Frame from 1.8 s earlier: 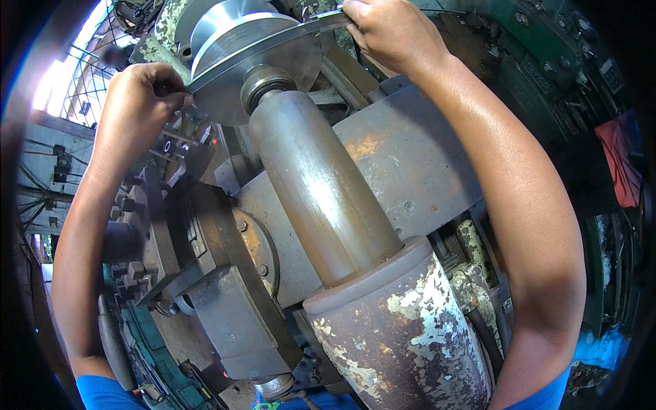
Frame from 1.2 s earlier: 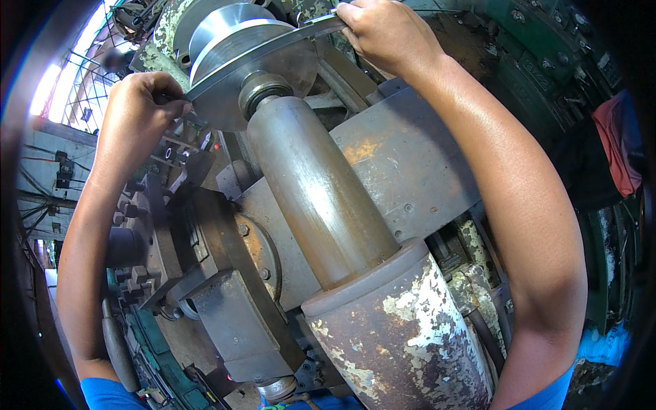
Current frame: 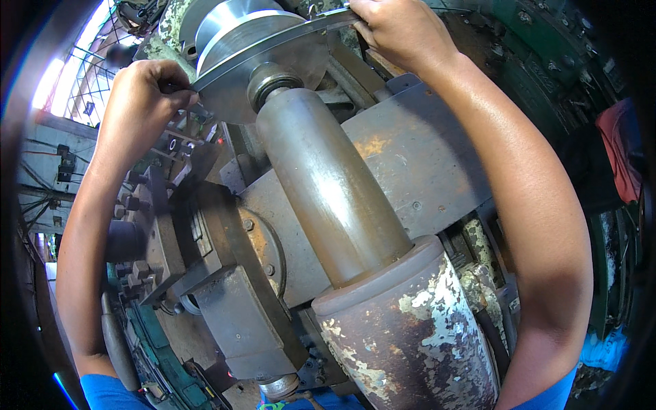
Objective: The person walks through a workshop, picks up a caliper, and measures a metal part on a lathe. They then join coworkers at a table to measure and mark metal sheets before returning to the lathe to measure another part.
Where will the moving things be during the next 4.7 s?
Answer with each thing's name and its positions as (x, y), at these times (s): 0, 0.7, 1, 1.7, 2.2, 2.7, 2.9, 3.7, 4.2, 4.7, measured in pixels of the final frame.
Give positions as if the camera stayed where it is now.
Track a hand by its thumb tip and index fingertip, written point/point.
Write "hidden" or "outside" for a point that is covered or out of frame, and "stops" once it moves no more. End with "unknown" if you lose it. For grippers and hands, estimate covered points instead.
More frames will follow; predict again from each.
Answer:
steel vernier caliper: (279, 36) (271, 42) (276, 37) (277, 38) (273, 41) (273, 40) (275, 39) (276, 38) (282, 25) outside
left hand: (188, 95)/(184, 93) (191, 92)/(188, 84) (189, 94)/(185, 90) (189, 95)/(186, 91) (191, 97)/(187, 90) (190, 95)/(188, 86) (190, 96)/(187, 90) (188, 96)/(183, 92) (170, 82)/(174, 58) (137, 70)/(137, 45)
right hand: (361, 16)/(364, 14) (362, 17)/(365, 13) (356, 19)/(361, 17) (357, 19)/(361, 14) (360, 20)/(362, 13) (361, 22)/(364, 14) (358, 21)/(361, 13) (361, 18)/(361, 13) (381, 14)/(382, 6) outside

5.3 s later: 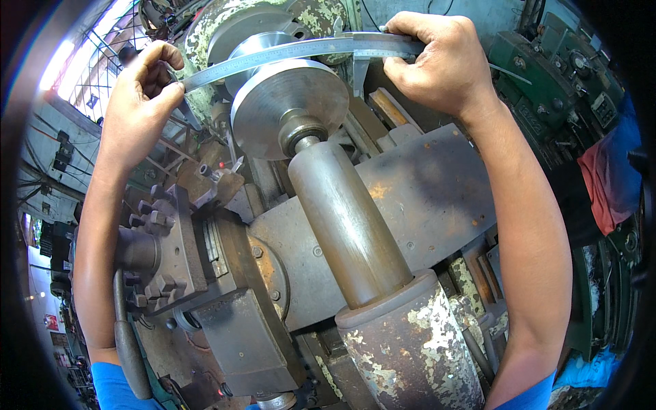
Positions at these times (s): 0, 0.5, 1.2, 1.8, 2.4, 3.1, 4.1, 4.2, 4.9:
steel vernier caliper: (305, 47) (305, 48) (305, 49) (306, 50) (306, 51) (302, 34) hidden hidden outside
left hand: (174, 90)/(179, 70) (175, 89)/(180, 72) (174, 91)/(178, 71) (175, 91)/(178, 73) (175, 91)/(178, 76) (171, 61)/(170, 38) unknown
right hand: (395, 52)/(388, 33) (393, 53)/(386, 34) (392, 54)/(387, 37) (391, 54)/(387, 37) (395, 54)/(392, 41) (393, 43)/(396, 22) unknown

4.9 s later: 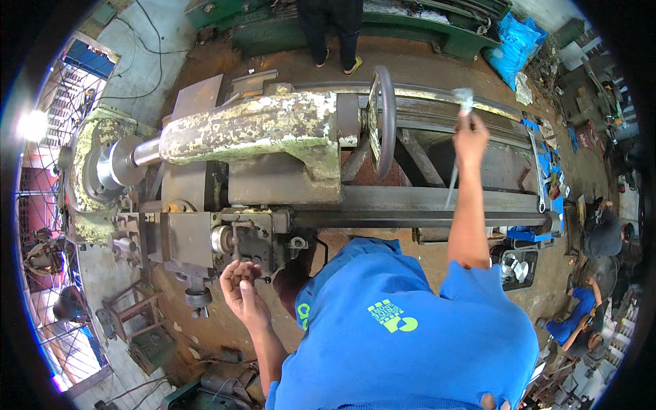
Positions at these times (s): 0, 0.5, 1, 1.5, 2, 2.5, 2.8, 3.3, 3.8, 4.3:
steel vernier caliper: (461, 138) (417, 160) (287, 263) (196, 250) stops
lathe carriage handwheel: (186, 277) (186, 277) (186, 277) (186, 277) (186, 277) (202, 270) (210, 272) (206, 274) stops
left hand: (244, 281)/(235, 262) (254, 314)/(250, 311) (269, 314)/(267, 303) (212, 265)/(219, 264) (203, 300)/(202, 294) (194, 265)/(191, 271) (198, 265)/(200, 268) (193, 262)/(197, 266) stops
right hand: (457, 116)/(456, 121) (413, 138)/(412, 138) (293, 240)/(298, 228) (303, 254)/(308, 242) (327, 272)/(345, 256) (293, 290)/(300, 286) (227, 300)/(237, 291) (200, 299)/(225, 283) stops

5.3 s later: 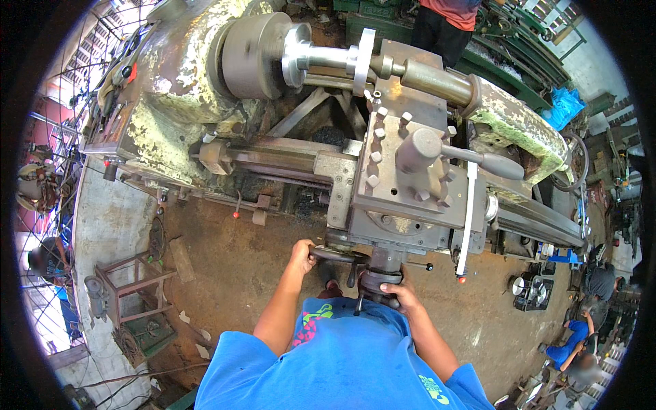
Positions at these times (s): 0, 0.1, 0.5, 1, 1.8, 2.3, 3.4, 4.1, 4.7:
left hand: (312, 242)/(309, 246) (313, 241)/(312, 246) (319, 245)/(320, 252) (314, 243)/(317, 250) (284, 291)/(284, 288) (321, 281)/(319, 276) (389, 344)/(387, 338) (390, 360)/(388, 359) (399, 344)/(393, 340)
right hand: (383, 288)/(392, 263) (390, 282)/(395, 263) (432, 261)/(426, 265) (423, 260)/(423, 269) (395, 331)/(395, 334) (365, 399)/(363, 391) outside/(368, 408) (444, 383)/(440, 380) (467, 360)/(466, 358)

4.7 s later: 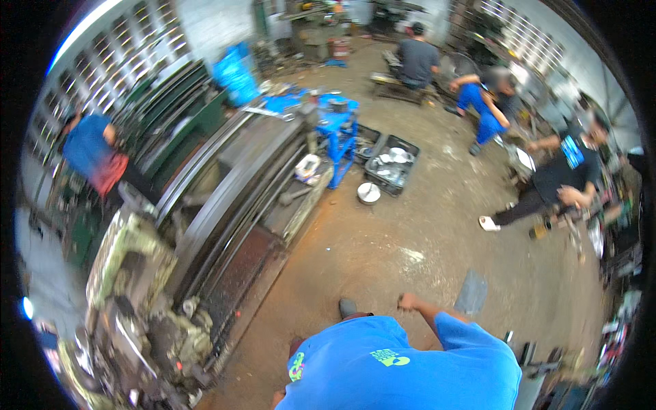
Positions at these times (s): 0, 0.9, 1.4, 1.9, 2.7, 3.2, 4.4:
steel vernier caliper: (135, 348) (135, 348) (135, 348) (135, 348) (137, 339) (251, 324) (565, 238)
left hand: (294, 396)/(292, 396) (294, 379)/(295, 379) (214, 390)/(210, 383) outside (136, 335)/(141, 330) (268, 332)/(268, 330) (321, 319)/(326, 323)
right hand: (397, 308)/(398, 305) (390, 385)/(395, 386) (387, 365)/(388, 365) (380, 370)/(380, 371) (394, 379)/(398, 377) (401, 345)/(403, 343) (560, 240)/(559, 241)

